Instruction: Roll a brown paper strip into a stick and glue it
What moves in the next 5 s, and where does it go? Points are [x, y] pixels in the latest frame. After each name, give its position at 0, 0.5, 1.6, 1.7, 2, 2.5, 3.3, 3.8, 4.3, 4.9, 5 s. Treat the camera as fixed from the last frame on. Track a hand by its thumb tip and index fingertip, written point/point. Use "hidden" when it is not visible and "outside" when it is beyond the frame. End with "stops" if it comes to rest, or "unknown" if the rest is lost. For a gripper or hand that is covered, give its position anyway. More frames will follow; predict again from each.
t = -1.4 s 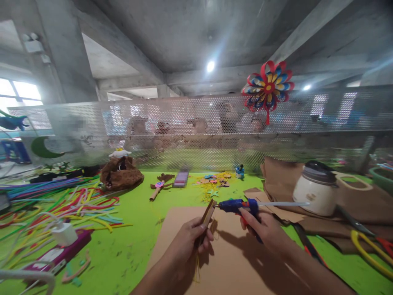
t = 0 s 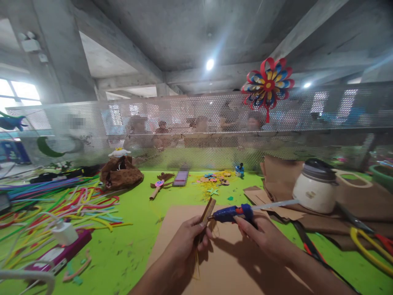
rolled brown paper stick: [206, 219] [205, 220] [205, 218] [205, 218] [206, 219] [206, 219] [207, 218] [207, 220] [206, 220] [211, 224] [213, 224]
blue hot glue gun: [235, 214] [236, 211] [237, 212] [235, 213] [236, 211] [238, 208] [243, 202] [241, 204] [250, 201] [253, 216] [254, 219]
left hand: [209, 223]/[211, 231] [210, 223]/[212, 226] [205, 226]/[210, 228] [206, 226]/[210, 229] [208, 226]/[212, 229] [208, 227]/[212, 226] [208, 228]/[213, 230] [210, 227]/[213, 231] [207, 229]/[212, 231] [214, 235]/[217, 235] [217, 235]/[219, 237]
right hand: [236, 218]/[247, 234] [238, 212]/[250, 232] [239, 216]/[250, 235] [237, 217]/[247, 235] [237, 215]/[245, 233] [238, 212]/[246, 229] [243, 205]/[246, 221] [241, 208]/[246, 226] [245, 203]/[242, 200] [226, 206]/[225, 198] [214, 210]/[222, 197]

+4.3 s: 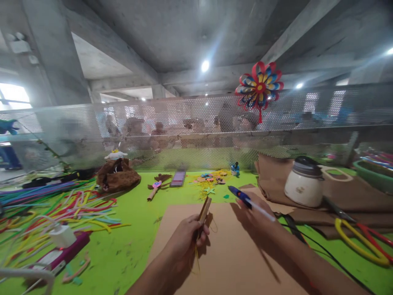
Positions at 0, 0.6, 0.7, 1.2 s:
rolled brown paper stick: [203, 217] [207, 221] [209, 221] [211, 221]
blue hot glue gun: [243, 197] [246, 212] stops
left hand: [204, 226]/[208, 228] [209, 231]/[213, 231] [212, 231]/[214, 232] [215, 236]/[217, 231]
right hand: [239, 200]/[237, 198] [221, 204]/[221, 196] [210, 207]/[218, 196] [214, 212]/[214, 195]

